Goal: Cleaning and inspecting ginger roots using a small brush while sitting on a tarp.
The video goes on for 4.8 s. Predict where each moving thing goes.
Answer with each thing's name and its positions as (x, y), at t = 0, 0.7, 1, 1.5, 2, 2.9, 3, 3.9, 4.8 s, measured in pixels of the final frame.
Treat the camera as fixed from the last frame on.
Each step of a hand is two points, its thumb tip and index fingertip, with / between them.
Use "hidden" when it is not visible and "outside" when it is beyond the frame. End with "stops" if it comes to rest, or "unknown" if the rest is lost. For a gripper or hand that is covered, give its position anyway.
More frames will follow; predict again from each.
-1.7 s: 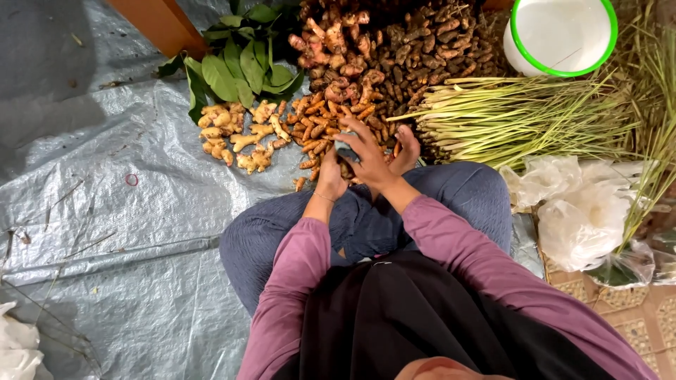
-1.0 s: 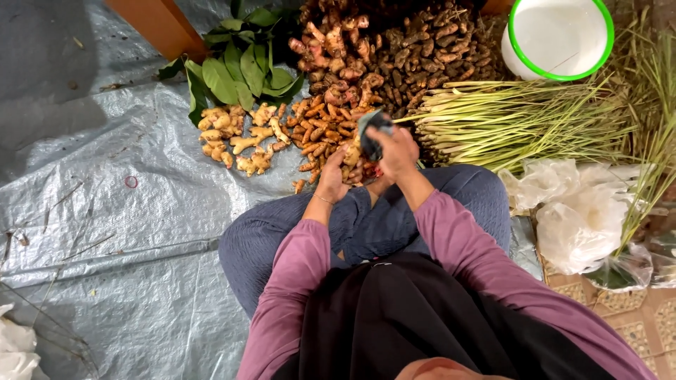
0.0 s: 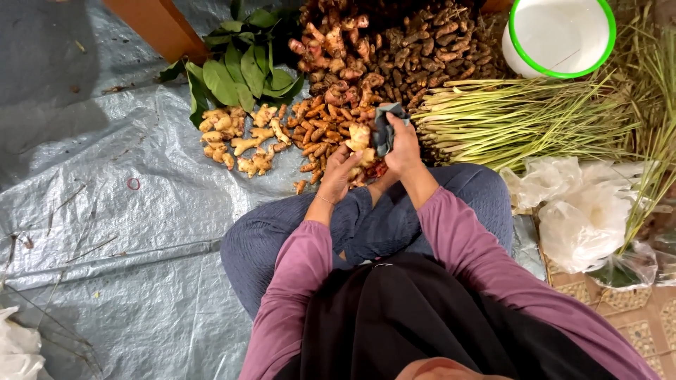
pale knobbly ginger root: (360, 142) (363, 153) (354, 140) (342, 142) (337, 142) (339, 144) (342, 145) (340, 143) (336, 142)
grey-blue scrubbing pad: (387, 126) (372, 129) (388, 127) (355, 140) (368, 137) (355, 150) (365, 139) (361, 144) (344, 151)
left hand: (360, 153)/(360, 141) (370, 159)/(369, 144) (354, 147)/(349, 132) (341, 136)/(332, 138) (321, 137)/(321, 127) (322, 140)/(328, 127) (324, 138)/(329, 127) (328, 140)/(327, 129) (312, 139)/(328, 126)
right hand: (388, 110)/(381, 103) (369, 126)/(368, 117) (395, 117)/(391, 109) (357, 141)/(343, 131) (363, 130)/(362, 121) (353, 143)/(347, 136) (364, 135)/(362, 127) (354, 135)/(359, 135) (343, 151)/(338, 140)

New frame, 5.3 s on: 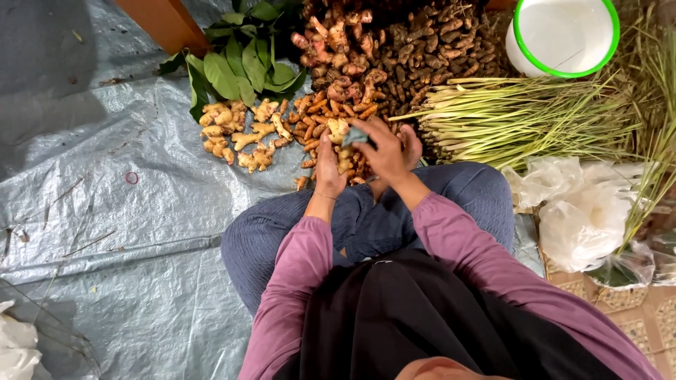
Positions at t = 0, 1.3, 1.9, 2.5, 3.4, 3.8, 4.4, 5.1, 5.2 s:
pale knobbly ginger root: (340, 138) (338, 140) (336, 139) (337, 140) (343, 140) (354, 150) (348, 142) stops
grey-blue scrubbing pad: (355, 136) (348, 164) (354, 149) (356, 152) (355, 148) (364, 131) (354, 152) (364, 132) (357, 144)
left hand: (324, 136)/(332, 124) (320, 138)/(326, 126) (319, 137)/(327, 125) (317, 137)/(324, 124) (330, 137)/(337, 130) (341, 140)/(349, 130) (336, 140)/(342, 131) (341, 140)/(349, 129) (336, 141)/(342, 131)
right hand: (351, 142)/(352, 120) (342, 164)/(336, 158) (351, 146)/(346, 140) (358, 148)/(357, 148) (354, 145)/(350, 140) (363, 131)/(360, 124) (352, 151)/(347, 146) (360, 135)/(358, 126) (352, 147)/(351, 139)

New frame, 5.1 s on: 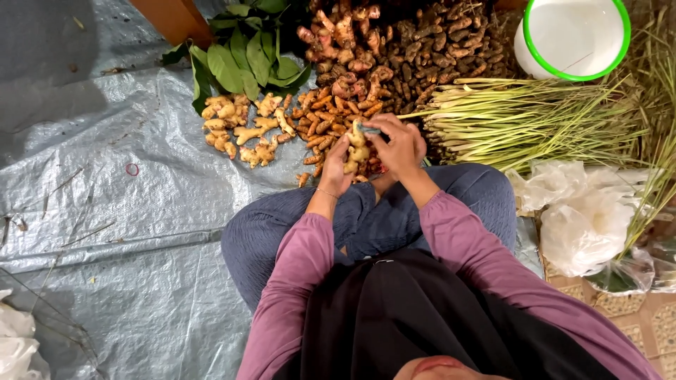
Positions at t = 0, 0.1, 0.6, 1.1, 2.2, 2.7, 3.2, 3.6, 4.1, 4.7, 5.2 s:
grey-blue scrubbing pad: (370, 130) (362, 141) (372, 126) (359, 151) (365, 145) (363, 141) (383, 123) (368, 139) (374, 132) (375, 136) (374, 139)
left hand: (345, 137)/(354, 126) (340, 138)/(347, 128) (352, 138)/(360, 128) (341, 135)/(346, 124) (342, 136)/(351, 125) (342, 136)/(351, 123) (359, 141)/(347, 119) (365, 148)/(354, 133) stops
right hand: (365, 132)/(364, 123) (357, 144)/(356, 136) (370, 124)/(367, 115) (354, 150)/(350, 145) (364, 145)/(358, 140) (360, 141)/(356, 134) (383, 124)/(380, 114) (364, 136)/(360, 127) (367, 132)/(366, 122) (370, 140)/(366, 126) (370, 141)/(367, 134)

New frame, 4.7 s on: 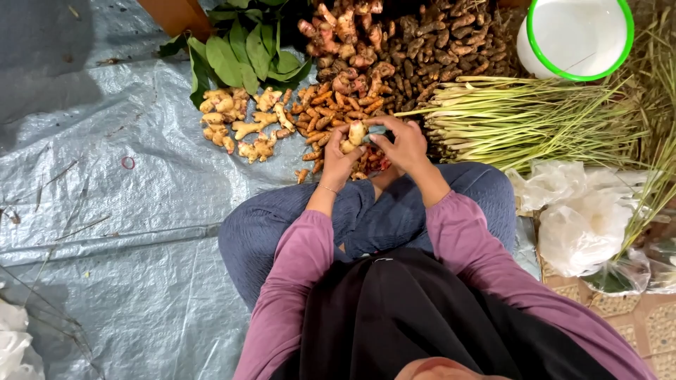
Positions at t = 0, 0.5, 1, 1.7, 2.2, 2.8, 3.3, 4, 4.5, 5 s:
grey-blue scrubbing pad: (375, 132) (374, 135) (374, 137) (375, 136) (375, 135) (377, 136) (385, 128) (395, 116) (373, 124) (367, 136)
right hand: (370, 136)/(366, 122) (370, 137)/(367, 129) (372, 140)/(368, 133) (372, 140)/(370, 135) (371, 136)/(369, 131) (373, 135)/(373, 133) (365, 142)/(367, 135) (408, 101)/(406, 97) (373, 126)/(371, 117) (367, 137)/(360, 132)

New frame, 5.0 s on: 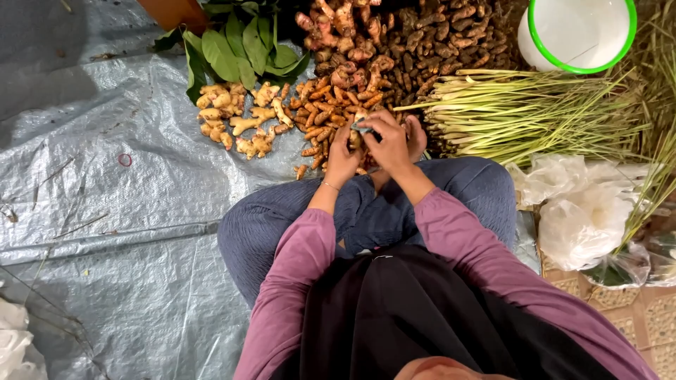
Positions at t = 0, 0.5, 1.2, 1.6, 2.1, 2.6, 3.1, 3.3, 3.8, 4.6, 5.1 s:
pale knobbly ginger root: (356, 134) (357, 136) (357, 129) (356, 129) (350, 122) (353, 119) (354, 125) (358, 127) (358, 127) (362, 129) (343, 119)
grey-blue scrubbing pad: (363, 129) (368, 123) (368, 120) (372, 117) (361, 134) (357, 131) (362, 123) (372, 114) (371, 123) (378, 120) (349, 140)
left hand: (358, 151)/(353, 114) (363, 147)/(357, 116) (361, 143)/(353, 111) (361, 143)/(351, 108) (356, 142)/(345, 113) (348, 126)/(344, 110) (354, 126)/(348, 111) (356, 131)/(352, 115) (357, 135)/(356, 115) (364, 136)/(360, 112) (334, 124)/(335, 107)
right hand: (363, 130)/(356, 125) (364, 125)/(359, 117) (372, 119)/(360, 107) (369, 120)/(369, 107) (361, 135)/(354, 131) (354, 134)/(350, 124) (366, 118)/(364, 114) (371, 115)/(368, 105) (368, 125)/(364, 118) (379, 114)/(373, 103) (353, 145)/(345, 137)

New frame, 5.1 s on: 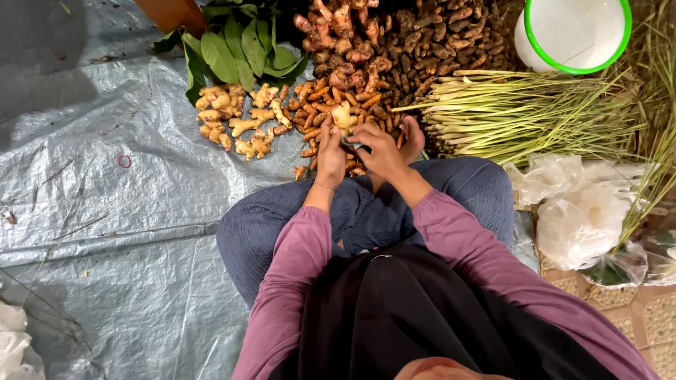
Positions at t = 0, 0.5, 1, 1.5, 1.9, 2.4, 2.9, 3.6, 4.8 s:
grey-blue scrubbing pad: (350, 141) (355, 131) (366, 129) (361, 135) (366, 136) (361, 139) (364, 137) (368, 133) (366, 129)
right hand: (354, 146)/(345, 139) (355, 136)/(346, 127) (365, 129)/(357, 123) (359, 135)/(352, 129) (362, 133)/(355, 133) (358, 138)/(351, 129) (359, 138)/(358, 132) (360, 135)/(358, 127) (362, 126)/(363, 112)

